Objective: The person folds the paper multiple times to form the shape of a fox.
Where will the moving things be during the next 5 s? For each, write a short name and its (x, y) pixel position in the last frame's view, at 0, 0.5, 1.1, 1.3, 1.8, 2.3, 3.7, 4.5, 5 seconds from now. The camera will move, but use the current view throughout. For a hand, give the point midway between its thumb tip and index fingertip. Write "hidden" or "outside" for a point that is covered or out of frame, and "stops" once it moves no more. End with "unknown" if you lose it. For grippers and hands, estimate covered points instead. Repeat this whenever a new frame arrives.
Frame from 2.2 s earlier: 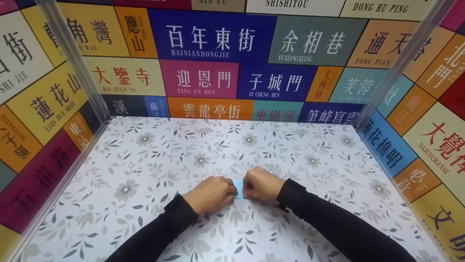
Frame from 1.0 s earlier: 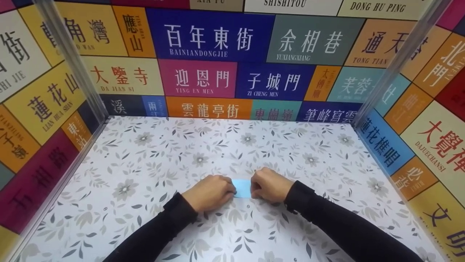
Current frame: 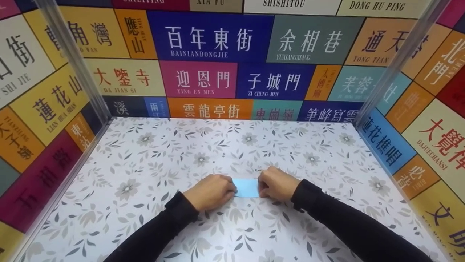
right hand: (265, 191) (259, 186) (252, 188) stops

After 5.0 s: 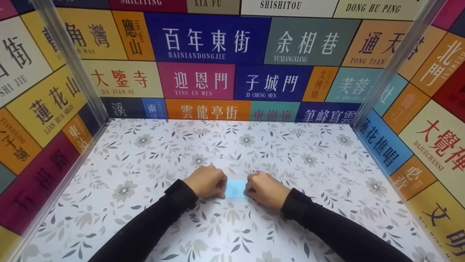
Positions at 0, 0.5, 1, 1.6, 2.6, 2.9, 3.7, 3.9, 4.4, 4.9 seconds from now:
left hand: (228, 191) (224, 191) (224, 191) (231, 186) (240, 187) stops
right hand: (252, 191) (251, 191) (251, 191) (250, 190) (251, 190) (251, 190) (256, 177) (258, 170) (264, 174) (263, 177)

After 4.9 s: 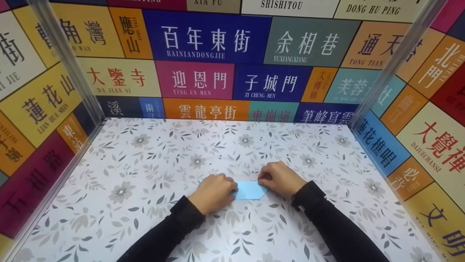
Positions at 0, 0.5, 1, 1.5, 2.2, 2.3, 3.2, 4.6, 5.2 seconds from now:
right hand: (263, 178) (263, 178) (261, 182) (256, 188) (253, 190) (255, 190) (254, 191) (248, 198) (250, 189)

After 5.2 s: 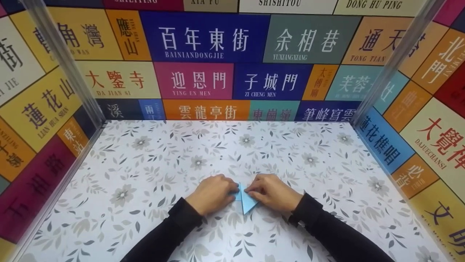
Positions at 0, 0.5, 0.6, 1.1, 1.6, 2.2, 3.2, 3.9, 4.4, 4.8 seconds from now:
right hand: (252, 190) (251, 188) (252, 188) (250, 188) (250, 191) (250, 187) (249, 184) (248, 181) stops

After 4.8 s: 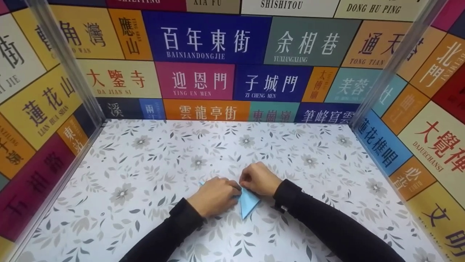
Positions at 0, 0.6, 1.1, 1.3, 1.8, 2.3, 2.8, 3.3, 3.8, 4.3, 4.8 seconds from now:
right hand: (246, 180) (245, 179) (246, 178) (247, 179) (250, 183) (252, 186) (255, 188) (259, 192) (263, 195) (257, 187) (252, 189)

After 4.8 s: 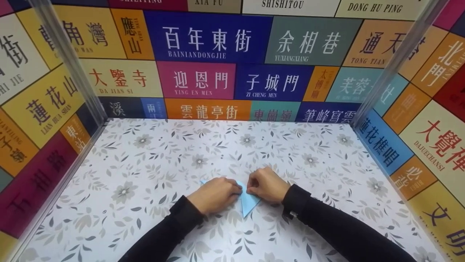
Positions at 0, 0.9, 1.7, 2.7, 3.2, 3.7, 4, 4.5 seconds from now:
light blue folded paper: (246, 199) (244, 197) (237, 192) stops
left hand: (245, 192) (242, 190) (223, 180) (227, 180) (230, 181) (233, 186) stops

